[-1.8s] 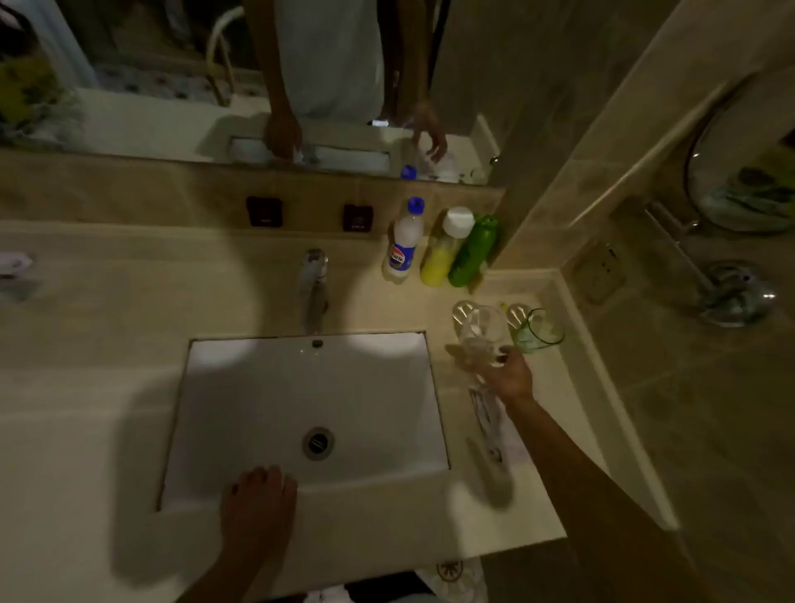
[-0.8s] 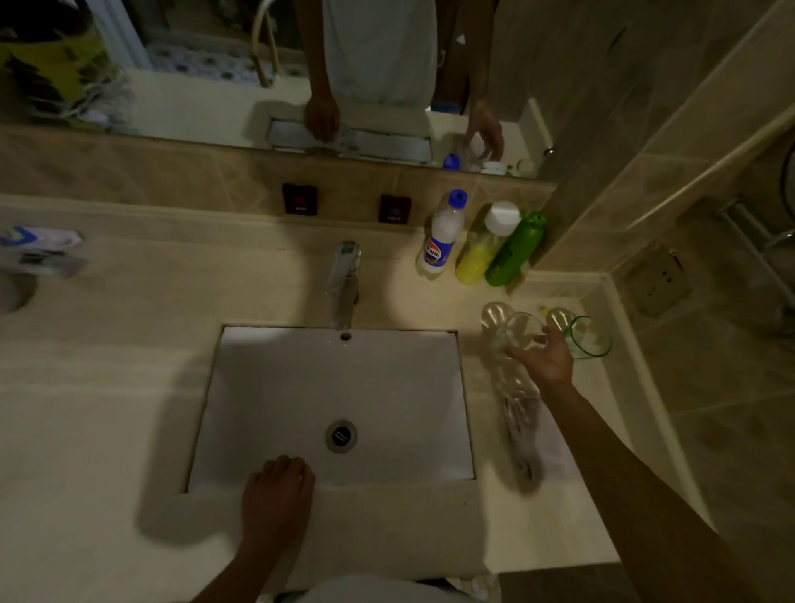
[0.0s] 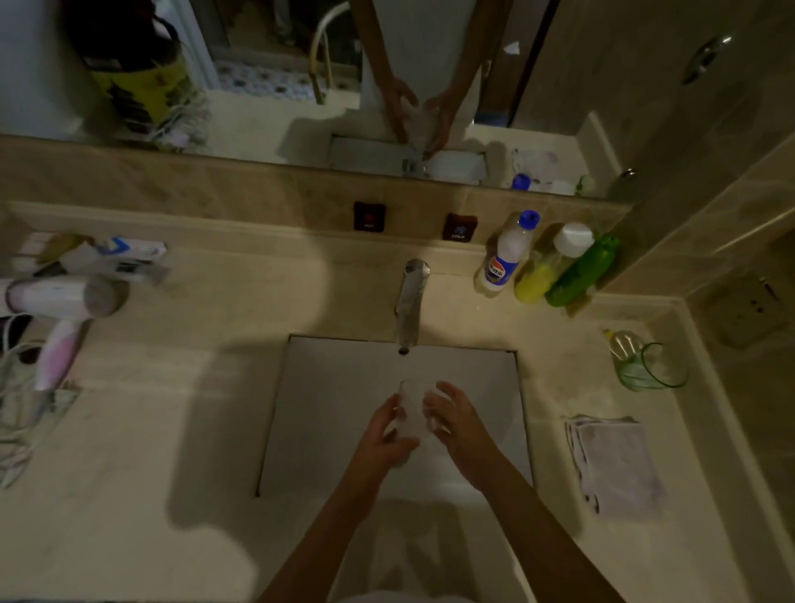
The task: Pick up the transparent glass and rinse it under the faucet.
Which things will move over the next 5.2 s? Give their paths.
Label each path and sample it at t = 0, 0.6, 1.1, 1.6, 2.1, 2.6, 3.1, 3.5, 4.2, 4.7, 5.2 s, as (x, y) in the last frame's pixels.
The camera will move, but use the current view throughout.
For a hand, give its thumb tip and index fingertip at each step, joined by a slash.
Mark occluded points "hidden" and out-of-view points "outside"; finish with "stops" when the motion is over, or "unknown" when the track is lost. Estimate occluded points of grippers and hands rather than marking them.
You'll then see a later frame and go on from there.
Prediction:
transparent drinking glass: (416, 409) (397, 382) (404, 363) (405, 360) (404, 362) (402, 364) (402, 382) (398, 379) (393, 384) stops
left hand: (419, 440)/(405, 398) (419, 408)/(391, 369) (419, 391)/(396, 350) (419, 388)/(398, 345) (417, 393)/(396, 350) (427, 382)/(400, 342) (384, 382)/(391, 371) (383, 384)/(390, 369) (377, 381)/(387, 374) (381, 388)/(389, 382) (384, 379)/(386, 380)
right hand: (424, 398)/(430, 387) (413, 312)/(423, 264) (404, 286)/(402, 268) (403, 284)/(402, 270) (405, 299)/(407, 265) (417, 341)/(397, 360) (413, 360)/(399, 368) (410, 360)/(398, 364) (406, 367)/(394, 368) stops

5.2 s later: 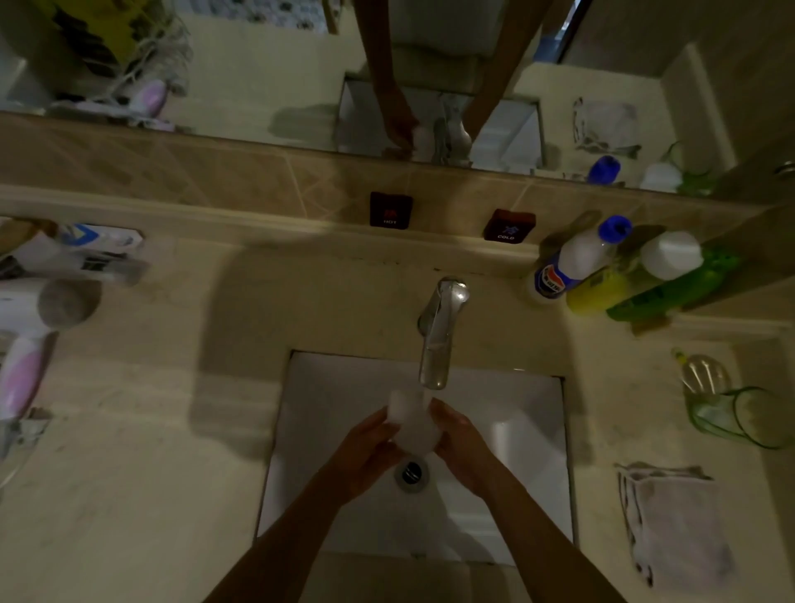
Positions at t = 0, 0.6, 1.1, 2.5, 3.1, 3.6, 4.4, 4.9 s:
left hand: (404, 418)/(405, 408) (401, 428)/(408, 409) (404, 430)/(415, 408) (399, 420)/(411, 413) (429, 449)/(423, 417) (421, 414)/(429, 430) (415, 404)/(421, 423) (406, 403)/(431, 430)
right hand: (430, 405)/(416, 401) (433, 409)/(419, 401) (432, 409)/(419, 402) (435, 413)/(417, 412) (446, 421)/(430, 423) (420, 423)/(429, 421) (402, 416)/(425, 407) (420, 398)/(409, 405)

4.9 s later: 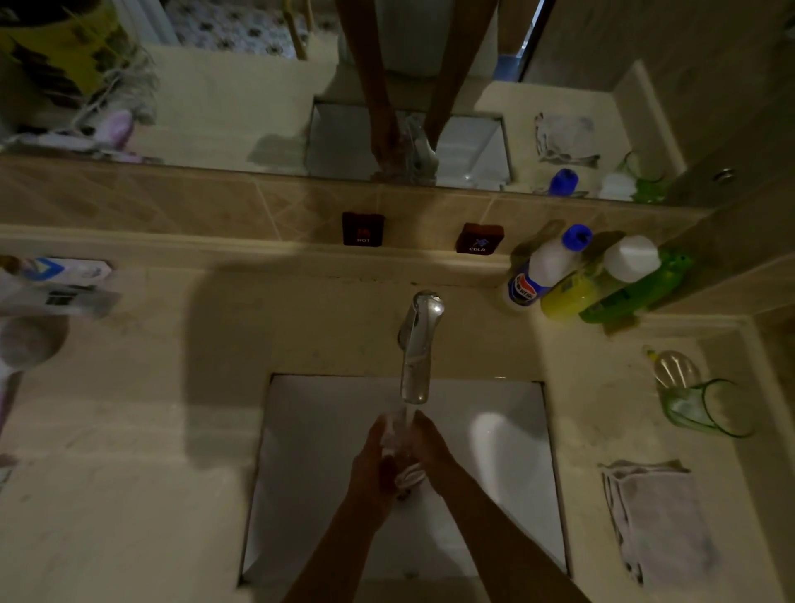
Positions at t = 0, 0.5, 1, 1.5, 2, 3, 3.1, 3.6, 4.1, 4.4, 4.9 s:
left hand: (390, 419)/(417, 445) (396, 419)/(409, 444) (399, 403)/(406, 425) (393, 417)/(413, 428) (402, 421)/(417, 432) (382, 412)/(422, 431) (382, 411)/(424, 434) (392, 410)/(421, 424) (400, 415)/(422, 430) (413, 419)/(431, 442) (382, 414)/(416, 429)
right hand: (404, 413)/(394, 421) (392, 422)/(408, 407) (396, 414)/(391, 416) (421, 401)/(405, 417) (398, 428)/(418, 414) (414, 412)/(410, 412) (411, 410)/(403, 411) (391, 443)/(414, 419) (409, 410)/(416, 420) (424, 419)/(401, 449) (425, 422)/(412, 430)

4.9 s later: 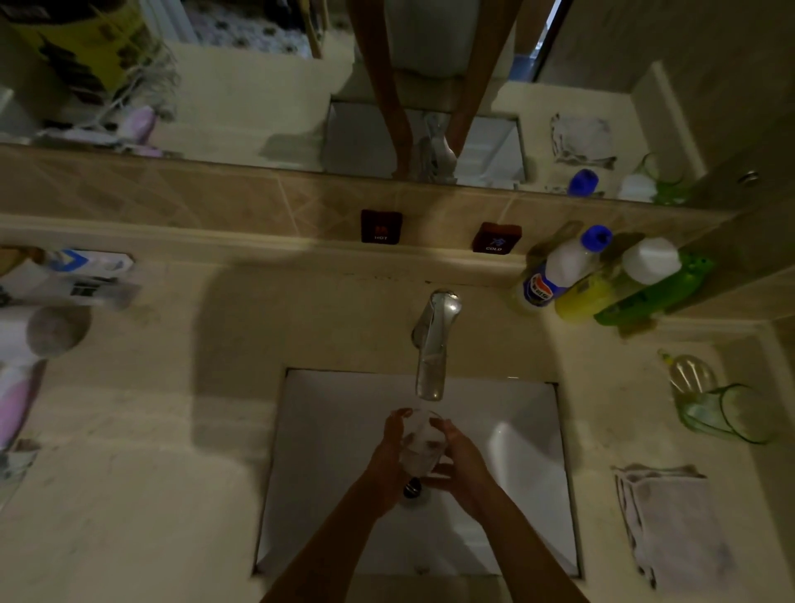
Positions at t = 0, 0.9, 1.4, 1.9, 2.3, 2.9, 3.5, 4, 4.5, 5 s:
transparent drinking glass: (421, 443) (416, 441) (426, 443) (416, 460) (404, 499) (435, 553) (456, 579) (487, 563) (472, 554) (456, 529)
left hand: (395, 411)/(429, 426) (403, 442)/(409, 418) (413, 442)/(413, 421) (405, 463)/(402, 437) (400, 510)/(401, 473) (362, 559)/(407, 532) (347, 557)/(349, 575) (354, 574)/(345, 584) (355, 563)/(350, 565) (358, 573)/(349, 571)
right hand: (438, 419)/(424, 428) (428, 419)/(414, 428) (443, 384)/(451, 329) (457, 412)/(436, 343) (454, 554)/(450, 503) outside/(440, 519) outside/(465, 543) (451, 599)/(497, 529) (438, 602)/(482, 521) (429, 570)/(464, 501)

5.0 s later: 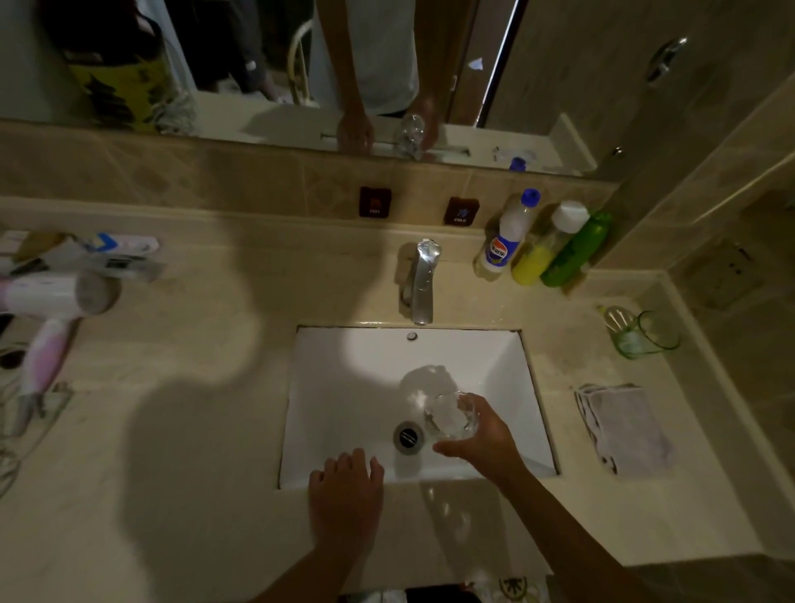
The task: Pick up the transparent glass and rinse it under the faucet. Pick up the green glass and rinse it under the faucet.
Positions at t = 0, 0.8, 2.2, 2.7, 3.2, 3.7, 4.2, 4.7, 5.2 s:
transparent drinking glass: (452, 418) (454, 418) (467, 428) (475, 437) (473, 439) (486, 442) (541, 435) (583, 360) (583, 323)
left hand: (371, 484)/(363, 484) (364, 503)/(360, 490) (370, 474)/(360, 489) (371, 475)/(360, 491) (370, 477)/(360, 493) (363, 487)/(356, 486) (433, 474)/(417, 488) (438, 475)/(427, 484) (435, 474)/(422, 483)
right hand: (434, 448)/(456, 399) (437, 447)/(464, 391) (435, 453)/(461, 398) (441, 460)/(470, 415) (445, 461)/(475, 413) (460, 464)/(489, 414) (528, 465)/(540, 418) (569, 376)/(591, 351) (566, 332)/(591, 314)

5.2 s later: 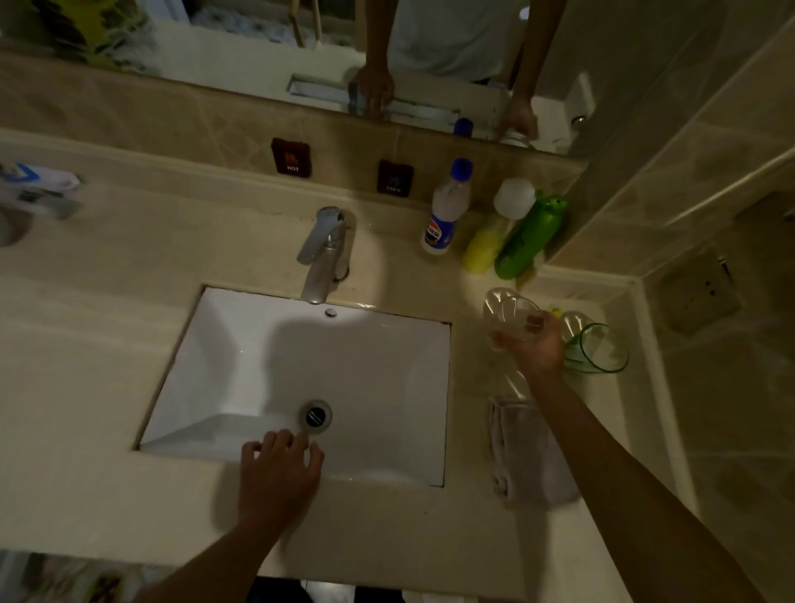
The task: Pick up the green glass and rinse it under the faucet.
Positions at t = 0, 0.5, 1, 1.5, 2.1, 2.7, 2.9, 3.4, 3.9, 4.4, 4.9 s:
green drinking glass: (594, 349) (594, 349) (596, 351) (611, 348) (451, 422) (305, 386) (272, 382) (269, 356) (311, 326) (317, 324) (313, 330)
left hand: (306, 463)/(298, 469) (306, 460)/(295, 469) (309, 457)/(299, 464) (310, 454)/(301, 460) (298, 439)/(298, 458) (294, 402)/(298, 373) (290, 407)/(284, 363) (285, 373)/(280, 344) (323, 355)/(308, 317) (325, 354)/(314, 312) (325, 362)/(311, 312)
right hand: (491, 333)/(529, 317) (511, 369)/(537, 357) (568, 353)/(600, 347) (576, 359)/(614, 348) (424, 449)/(460, 403) (308, 374)/(330, 361) (298, 361)/(293, 370) (337, 304)/(349, 275) (303, 215)/(310, 213) (305, 223)/(313, 215) (323, 260)/(334, 216)

